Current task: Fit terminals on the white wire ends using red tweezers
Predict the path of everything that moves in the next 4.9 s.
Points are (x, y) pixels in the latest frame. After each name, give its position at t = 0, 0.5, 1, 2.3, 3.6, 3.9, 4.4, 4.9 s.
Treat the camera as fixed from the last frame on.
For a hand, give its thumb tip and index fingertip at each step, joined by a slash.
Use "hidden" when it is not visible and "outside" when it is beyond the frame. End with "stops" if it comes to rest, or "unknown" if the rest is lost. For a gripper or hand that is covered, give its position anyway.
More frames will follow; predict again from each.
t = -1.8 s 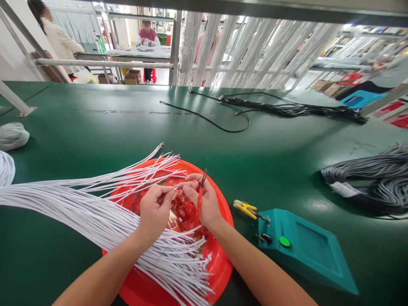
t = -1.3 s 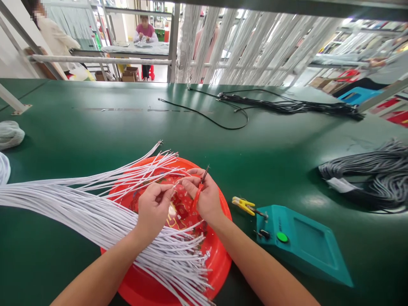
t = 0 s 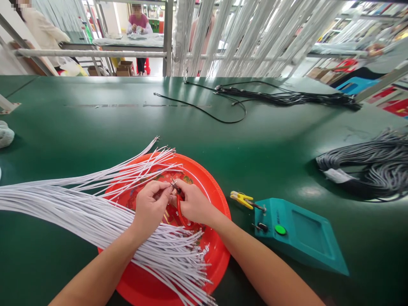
red-handled snips: (178, 202) (178, 203) (187, 195) (190, 194) (195, 187) (190, 191) (181, 189) (181, 190)
right hand: (171, 197)/(175, 197) (171, 197)/(174, 196) (178, 185)/(180, 185) (177, 183)/(181, 179) (181, 195)/(174, 198) (185, 187)/(181, 180) stops

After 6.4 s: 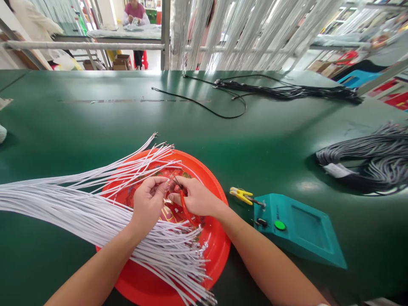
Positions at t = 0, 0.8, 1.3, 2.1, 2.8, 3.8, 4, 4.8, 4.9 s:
red-handled snips: (182, 197) (180, 197) (184, 192) (181, 196) (196, 183) (187, 192) stops
right hand: (172, 194)/(175, 191) (174, 195)/(177, 195) (175, 190)/(173, 187) (176, 196)/(178, 195) (179, 178)/(183, 175) (179, 183)/(182, 183) (181, 185)/(182, 184) (180, 183)/(181, 183) (180, 183)/(179, 180)

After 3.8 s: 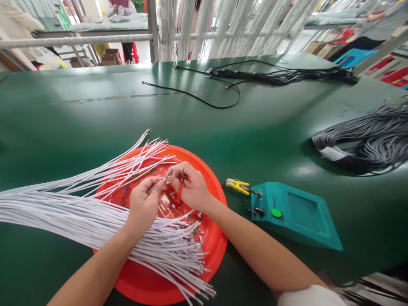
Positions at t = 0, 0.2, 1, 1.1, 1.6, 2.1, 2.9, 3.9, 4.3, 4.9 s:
red-handled snips: (180, 189) (180, 190) (180, 189) (178, 188) (180, 189) (186, 183) (178, 191) (172, 192) (172, 193) (172, 196)
right hand: (172, 180)/(175, 180) (174, 181)/(175, 181) (173, 180)/(174, 179) (173, 180)/(173, 177) (170, 179)/(171, 175) (167, 184)/(171, 173) (169, 179)/(171, 175) (164, 188)/(166, 183) (166, 190)/(168, 187) (163, 191)/(166, 188)

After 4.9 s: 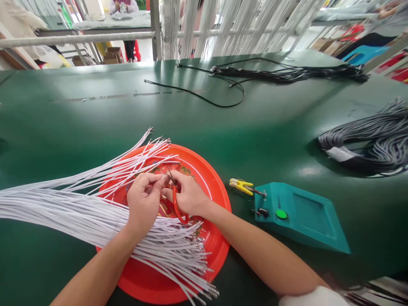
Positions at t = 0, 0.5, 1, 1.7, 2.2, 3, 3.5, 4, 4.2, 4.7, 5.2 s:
red-handled snips: (175, 196) (174, 194) (183, 186) (187, 185) (174, 189) (174, 188) (174, 187) (187, 183) (187, 183) (184, 188) (187, 182)
right hand: (166, 190)/(169, 187) (169, 192)/(171, 191) (172, 180)/(173, 175) (174, 174)/(178, 171) (178, 185)/(171, 173) (177, 183)/(174, 180) (181, 183)/(175, 181) (175, 174)/(177, 167) (173, 175)/(177, 167) (176, 176)/(177, 174) (171, 174)/(177, 167)

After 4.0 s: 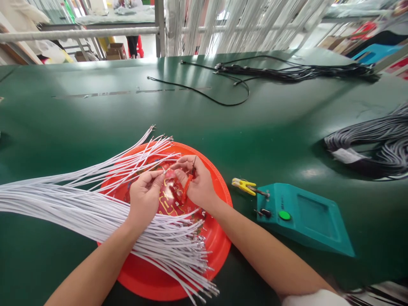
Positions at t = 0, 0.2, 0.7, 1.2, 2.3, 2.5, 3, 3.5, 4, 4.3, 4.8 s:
red-handled snips: (189, 181) (189, 182) (186, 186) (189, 181) (196, 177) (186, 185) (190, 180) (191, 176) (183, 186) (189, 184) (197, 179)
single white wire: (164, 172) (168, 172) (170, 175) (167, 174) (161, 170) (165, 174) (172, 178) (168, 174) (168, 175) (167, 178) (163, 173)
right hand: (177, 172)/(179, 165) (175, 173)/(179, 165) (178, 174)/(179, 172) (173, 172)/(179, 165) (177, 168)/(180, 162) (171, 176)/(178, 165) (174, 174)/(180, 164) (177, 169)/(183, 164) (177, 182)/(172, 175) (174, 180)/(173, 168) (178, 169)/(179, 160)

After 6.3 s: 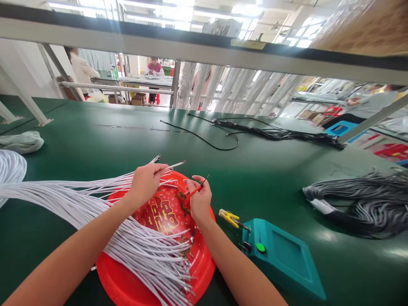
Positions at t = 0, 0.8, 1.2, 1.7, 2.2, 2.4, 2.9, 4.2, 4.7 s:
red-handled snips: (196, 190) (193, 192) (193, 191) (193, 190) (191, 191) (190, 192) (188, 196) (185, 202) (182, 202)
small bunch of white wires: (112, 183) (124, 181) (125, 172) (119, 178) stops
single white wire: hidden hidden hidden (169, 232) (180, 200) (174, 190) (171, 188) (171, 195) (171, 190)
left hand: (163, 170)/(169, 168) (135, 185)/(137, 172) (136, 176)/(136, 166) (168, 233)/(159, 241) (180, 202)/(181, 208) (174, 193)/(176, 194) (170, 193)/(171, 194) (169, 197)/(172, 198) (170, 193)/(170, 196)
right hand: (190, 180)/(193, 179) (188, 182)/(193, 179) (188, 182)/(192, 179) (186, 182)/(191, 179) (184, 182)/(189, 179) (182, 182)/(187, 179) (179, 187)/(183, 185) (173, 192)/(179, 189) (179, 196)/(176, 191)

